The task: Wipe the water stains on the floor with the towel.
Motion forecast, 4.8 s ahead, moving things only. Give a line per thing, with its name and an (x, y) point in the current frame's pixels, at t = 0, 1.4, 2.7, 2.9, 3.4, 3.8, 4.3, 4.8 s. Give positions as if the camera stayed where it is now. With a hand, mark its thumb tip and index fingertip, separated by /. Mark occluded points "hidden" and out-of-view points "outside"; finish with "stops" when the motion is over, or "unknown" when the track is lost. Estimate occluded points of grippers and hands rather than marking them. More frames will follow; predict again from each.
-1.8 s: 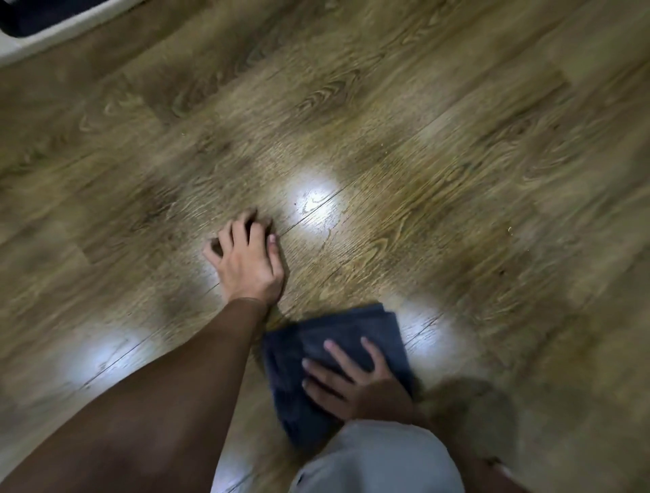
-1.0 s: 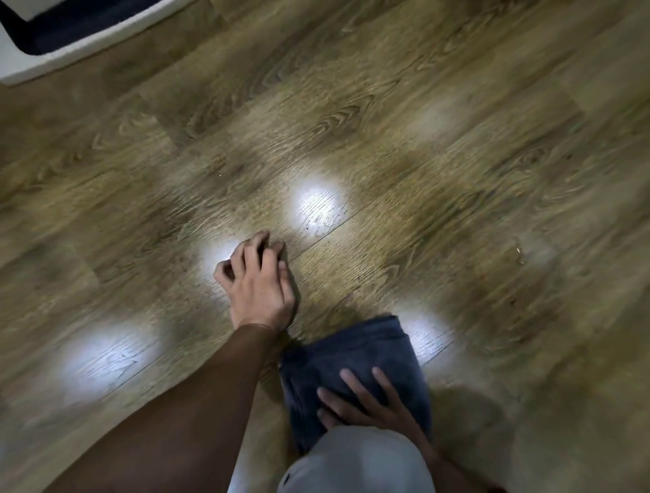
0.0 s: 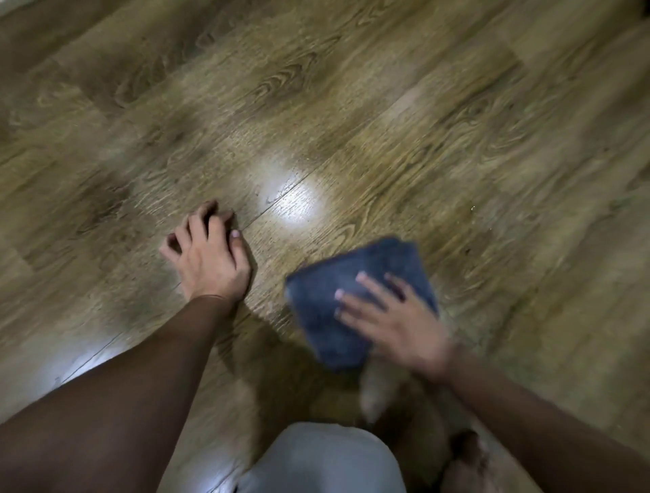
blue towel: (360, 300) (424, 325) (437, 135) (481, 66) (404, 169) (543, 83) (448, 205) (465, 237)
left hand: (235, 235)/(228, 219) (329, 180)/(312, 165) (319, 183)/(312, 171) (319, 184)/(311, 173) (317, 187)/(308, 168) (317, 186)/(307, 172) (319, 186)/(308, 169) (477, 135)/(472, 109)
right hand: (375, 330)/(345, 309) (399, 358)/(390, 319) (422, 170)/(413, 125) (449, 71)/(465, 36) (391, 195)/(380, 161) (509, 98)/(526, 64) (437, 228)/(428, 195) (431, 263)/(433, 224)

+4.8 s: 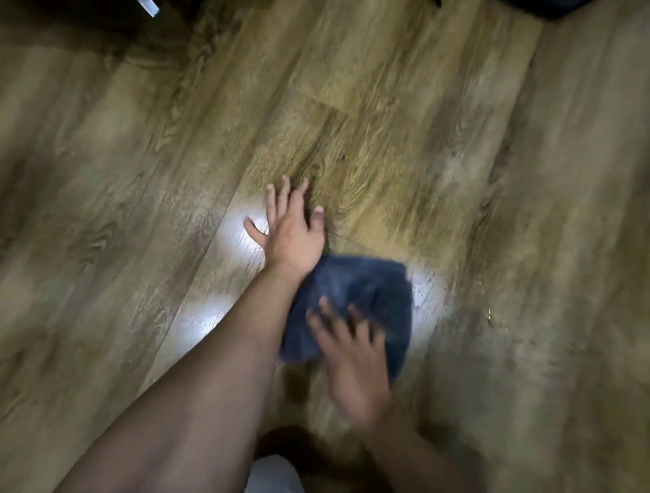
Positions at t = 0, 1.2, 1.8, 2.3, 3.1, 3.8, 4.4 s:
blue towel: (349, 313) (465, 301) (476, 340) (575, 297) (542, 373) (541, 440) outside
left hand: (317, 209)/(304, 182) (406, 244)/(391, 215) (407, 249)/(390, 213) (455, 289)/(452, 278) (473, 295)/(460, 285) (523, 311)/(527, 288) (529, 313)/(531, 290)
right hand: (326, 357)/(312, 317) (448, 333)/(450, 292) (455, 379)/(447, 335) (548, 310)/(566, 273) (540, 399)/(526, 359) (527, 461)/(519, 429) outside

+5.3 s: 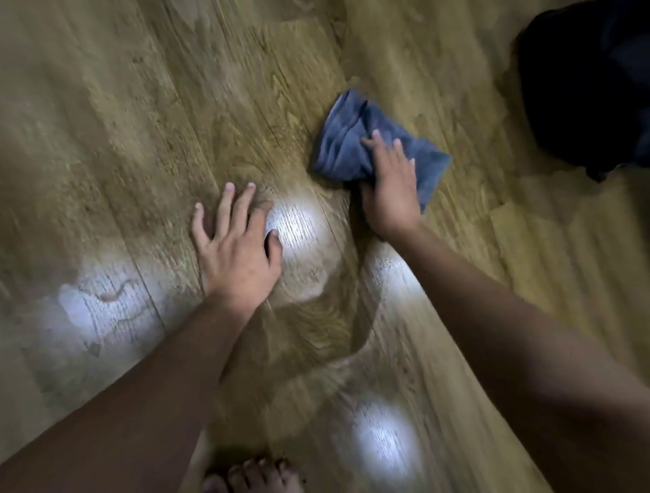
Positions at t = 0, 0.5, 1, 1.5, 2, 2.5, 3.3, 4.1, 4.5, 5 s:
blue towel: (380, 155) (435, 253) (354, 270) (442, 193) (328, 154) (404, 88) (415, 123) (365, 164) (251, 45) (253, 96)
left hand: (271, 231)/(263, 202) (272, 230)/(261, 204) (269, 230)/(262, 206) (226, 174)/(197, 143) (221, 174)/(196, 140) (213, 172)/(190, 136) (205, 177)/(186, 140) (96, 179)/outside (97, 194)/outside (95, 200)/outside
right hand: (368, 182)/(367, 141) (420, 281)/(435, 243) (344, 311)/(336, 269) (413, 187)/(440, 166) (303, 183)/(306, 141) (372, 85)/(396, 60) (387, 125)/(408, 101) (341, 183)/(351, 145) (212, 55)/(223, 12) (237, 129)/(240, 87)

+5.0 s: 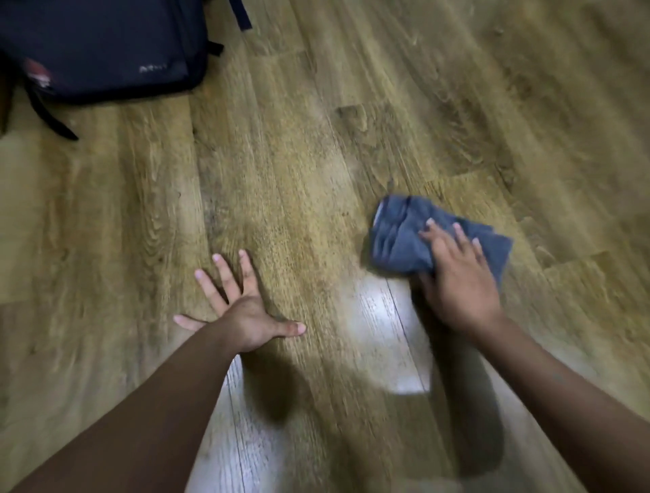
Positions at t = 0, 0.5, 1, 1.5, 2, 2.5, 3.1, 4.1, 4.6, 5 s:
blue towel: (439, 244) (314, 235) (396, 185) (375, 275) (316, 210) (382, 206) (283, 285) (323, 225) (228, 279) (315, 241)
left hand: (316, 334)/(245, 253) (316, 333)/(240, 254) (315, 332)/(240, 252) (316, 336)/(228, 253) (320, 326)/(232, 252) (220, 353)/(139, 272) (224, 353)/(140, 278) (222, 352)/(134, 278) (219, 350)/(134, 280) (158, 352)/(81, 308)
right hand: (421, 270)/(426, 234) (309, 258)/(291, 224) (368, 192)/(376, 165) (380, 309)/(357, 270) (310, 227)/(291, 193) (360, 222)/(368, 188) (292, 323)/(265, 289) (313, 252)/(306, 212) (229, 306)/(197, 273) (302, 267)/(292, 228)

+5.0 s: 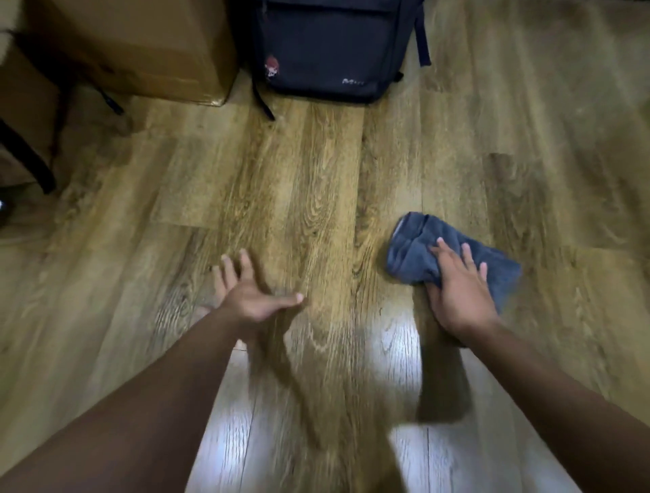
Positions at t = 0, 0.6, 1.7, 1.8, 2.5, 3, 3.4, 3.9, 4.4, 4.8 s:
blue towel: (452, 262) (323, 273) (395, 251) (405, 219) (362, 306) (341, 212) (361, 292) (264, 243) (299, 246) (206, 276)
left hand: (314, 305)/(255, 250) (294, 339)/(230, 266) (292, 341)/(222, 269) (294, 340)/(222, 269) (296, 340)/(223, 268) (296, 340)/(226, 268) (277, 335)/(233, 271) (210, 370)/(137, 307) (210, 365)/(125, 307) (210, 364)/(142, 304)
right hand: (432, 280)/(433, 245) (314, 306)/(298, 272) (394, 284)/(384, 250) (389, 240)/(391, 210) (372, 345)/(348, 311) (331, 228)/(319, 195) (374, 310)/(344, 287) (244, 266)/(238, 231) (292, 275)/(288, 239) (204, 303)/(180, 274)

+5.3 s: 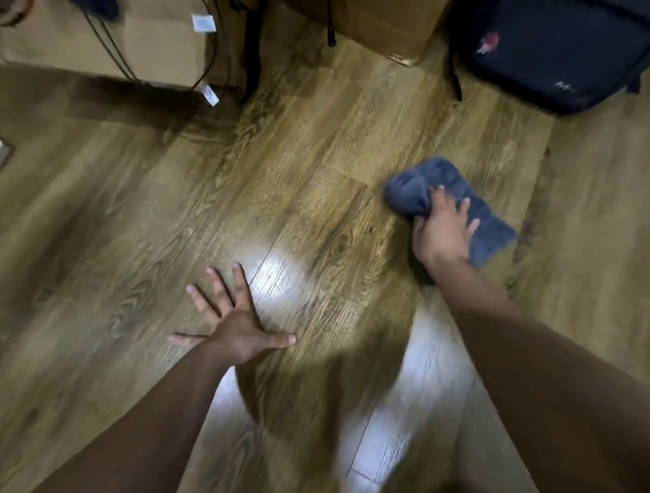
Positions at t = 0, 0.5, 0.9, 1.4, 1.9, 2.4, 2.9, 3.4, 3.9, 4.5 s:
blue towel: (448, 213) (368, 303) (420, 216) (377, 312) (306, 241) (377, 285) (287, 343) (301, 267) (321, 387) (252, 390)
left hand: (308, 346)/(240, 264) (305, 347)/(239, 263) (306, 344)/(237, 263) (277, 365)/(227, 279) (247, 377)/(180, 296) (243, 375)/(172, 296) (200, 331)/(188, 296) (172, 353)/(112, 333) (152, 358)/(107, 336) (4, 453)/outside
right hand: (422, 217)/(434, 189) (365, 346)/(348, 308) (390, 218)/(397, 189) (377, 356)/(359, 316) (286, 264)/(279, 227) (363, 318)/(357, 280) (281, 394)/(262, 357) (274, 285)/(272, 245) (338, 432)/(302, 398) (252, 454)/(230, 415)

